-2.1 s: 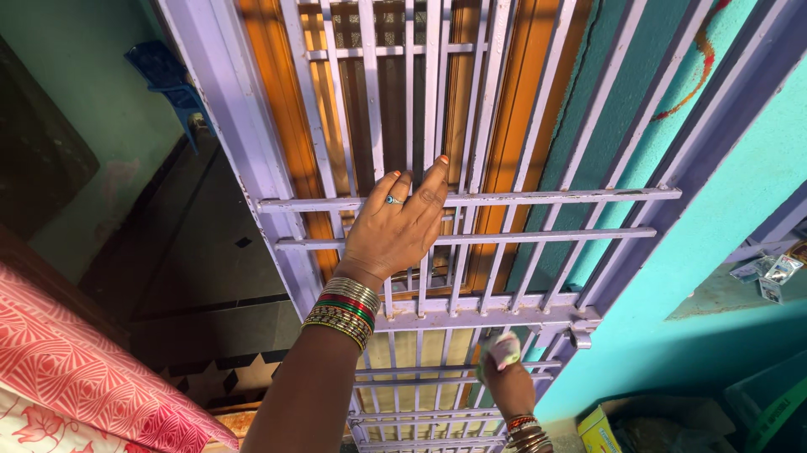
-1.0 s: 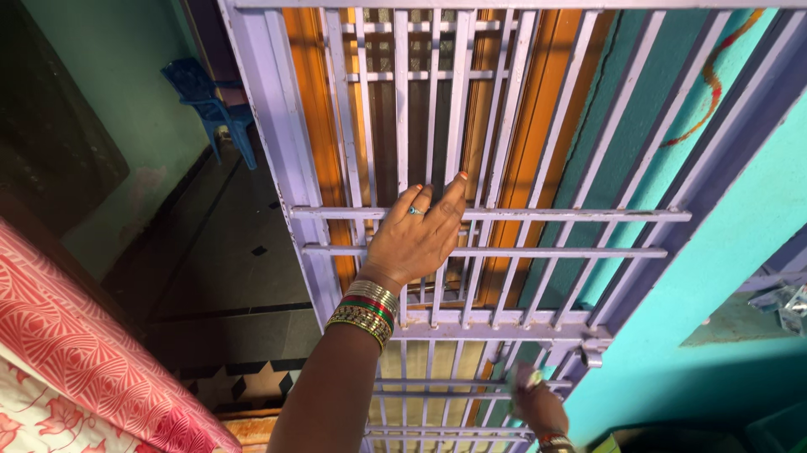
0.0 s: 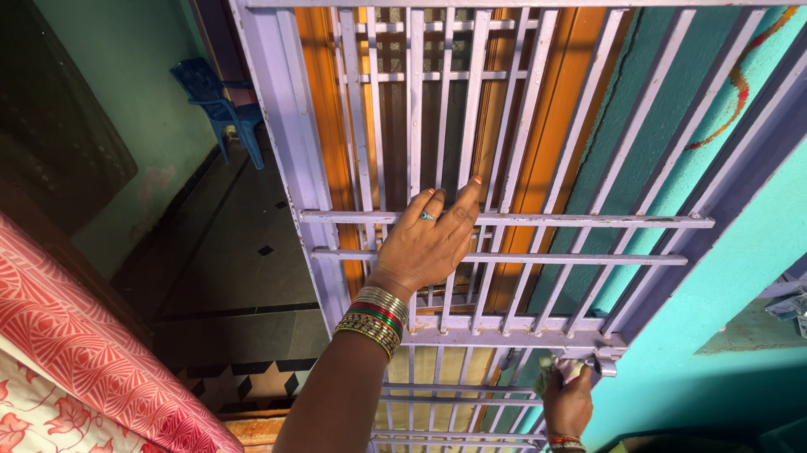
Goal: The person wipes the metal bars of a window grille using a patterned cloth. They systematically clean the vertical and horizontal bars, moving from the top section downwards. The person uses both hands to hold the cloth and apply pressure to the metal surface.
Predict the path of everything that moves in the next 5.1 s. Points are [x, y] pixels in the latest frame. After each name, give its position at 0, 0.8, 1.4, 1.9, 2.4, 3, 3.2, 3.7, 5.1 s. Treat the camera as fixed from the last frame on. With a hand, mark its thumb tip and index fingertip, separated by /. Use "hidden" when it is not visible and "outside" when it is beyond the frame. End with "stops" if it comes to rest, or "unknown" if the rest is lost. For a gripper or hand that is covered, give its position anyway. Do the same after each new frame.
patterned cloth: [562, 372] [554, 385] [553, 378] [526, 378] [525, 386] [503, 369] [498, 382] [499, 368] [477, 377]
right hand: [553, 370]/[577, 369] [547, 384]/[566, 376] [550, 377]/[566, 372] [521, 381]/[544, 376] [519, 387]/[531, 375] [494, 371]/[514, 367] [488, 380]/[507, 375] [489, 371]/[494, 362] [469, 385]/[496, 369]

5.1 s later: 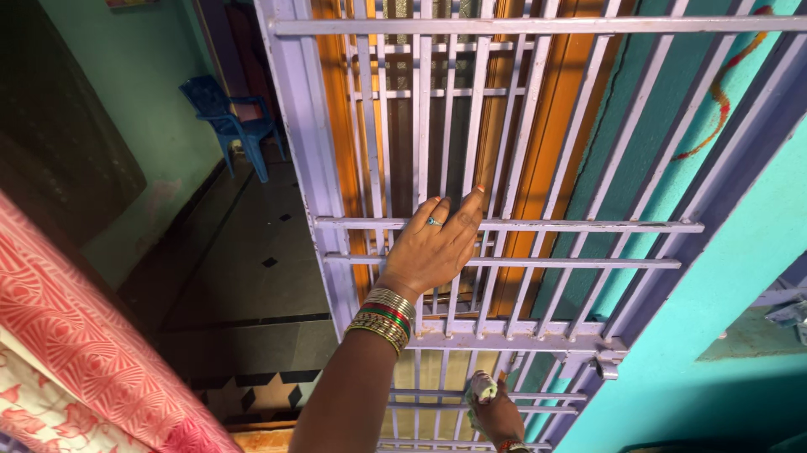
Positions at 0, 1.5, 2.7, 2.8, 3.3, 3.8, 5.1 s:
patterned cloth: [480, 389] [465, 383] [442, 387] [442, 389] [431, 385] [429, 370] [402, 368]
lavender metal grille gate: [487, 297] [480, 304] [464, 298] [463, 296] [455, 303] [439, 298] [433, 291]
left hand: [475, 243]/[475, 208] [468, 241]/[471, 211] [462, 240]/[468, 214] [462, 242]/[469, 215] [446, 253]/[474, 224] [385, 247]/[393, 210] [385, 244]/[399, 211]
right hand: [473, 397]/[499, 381] [455, 385]/[465, 376] [429, 383]/[439, 378] [430, 388]/[441, 382] [424, 383]/[443, 370] [416, 358]/[427, 352] [395, 358]/[410, 349]

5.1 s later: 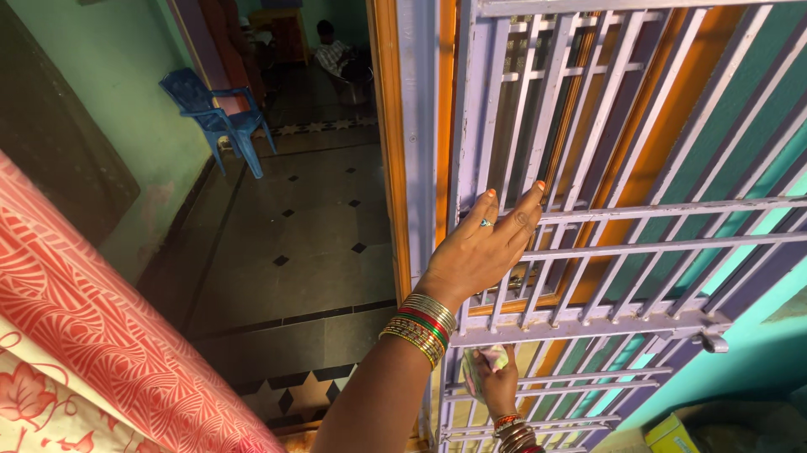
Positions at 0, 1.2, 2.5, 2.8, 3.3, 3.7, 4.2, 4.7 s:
patterned cloth: [484, 364] [448, 405] [492, 414] [480, 399] [512, 393] [530, 411] [527, 382] [559, 375]
lavender metal grille gate: [593, 288] [589, 290] [573, 289] [575, 292] [580, 289] [596, 291] [611, 288] [619, 293]
left hand: [520, 241]/[535, 204] [519, 246]/[537, 206] [513, 245]/[530, 210] [513, 245]/[527, 210] [510, 245]/[525, 209] [510, 242]/[520, 207] [511, 242]/[513, 205] [514, 241]/[513, 201]
right hand: [476, 355]/[488, 343] [446, 407]/[455, 377] [498, 426]/[485, 388] [491, 414]/[479, 378] [522, 405]/[504, 375] [540, 420]/[529, 389] [522, 383]/[534, 364] [561, 383]/[569, 367]

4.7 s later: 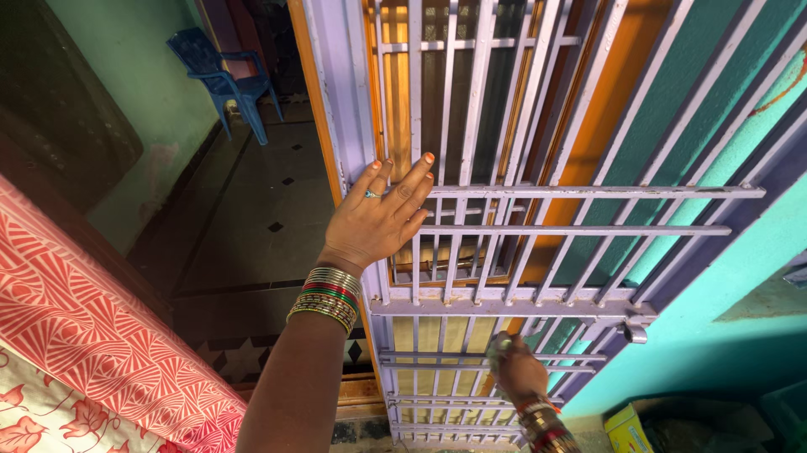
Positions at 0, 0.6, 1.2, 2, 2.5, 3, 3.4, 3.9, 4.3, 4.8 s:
patterned cloth: [499, 350] [528, 355] [563, 361] [570, 362] [600, 346] [582, 380] [525, 382] [571, 379] [578, 376] [559, 375]
right hand: [499, 357]/[510, 343] [527, 357]/[540, 344] [558, 363]/[575, 355] [563, 368]/[581, 354] [598, 353]/[621, 343] [575, 379]/[600, 369] [517, 386]/[532, 359] [566, 373]/[594, 362] [585, 365]/[610, 376] [556, 358]/[563, 358]

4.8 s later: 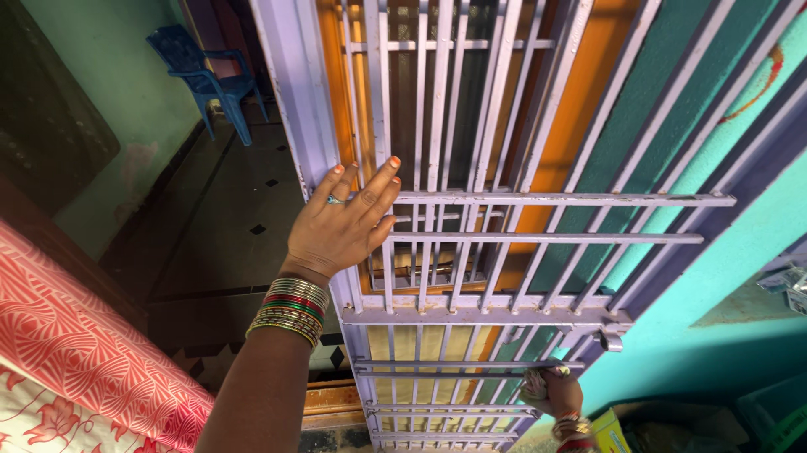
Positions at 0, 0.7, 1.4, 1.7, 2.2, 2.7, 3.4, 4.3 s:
patterned cloth: [540, 381] [533, 382] [512, 390] [503, 389] [468, 386] [478, 388] [471, 391] [444, 390]
right hand: [537, 364]/[544, 364] [523, 360]/[538, 363] [502, 364]/[504, 371] [493, 368]/[497, 369] [463, 367]/[488, 361] [465, 376]/[479, 367] [454, 372]/[451, 365] [430, 377]/[428, 374]

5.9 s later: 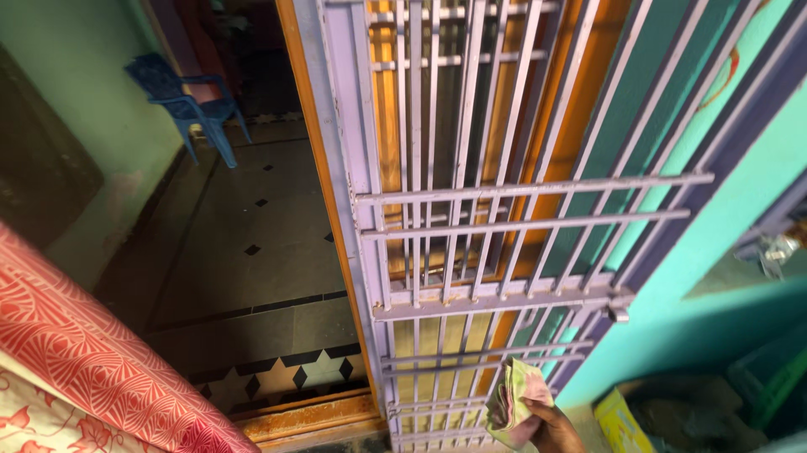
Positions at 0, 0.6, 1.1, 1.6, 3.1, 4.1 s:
patterned cloth: [517, 401] [479, 370] [489, 371] [471, 384] [496, 350] [519, 355]
lavender metal grille gate: [504, 264] [495, 258] [487, 259] [481, 262] [478, 223] [493, 202]
left hand: [470, 429]/[451, 406] [477, 450]/[457, 429] unknown
right hand: [526, 396]/[520, 378] [494, 376]/[477, 350] [499, 373]/[480, 353] [482, 393]/[473, 372] [504, 360]/[496, 346] [526, 365]/[515, 355]

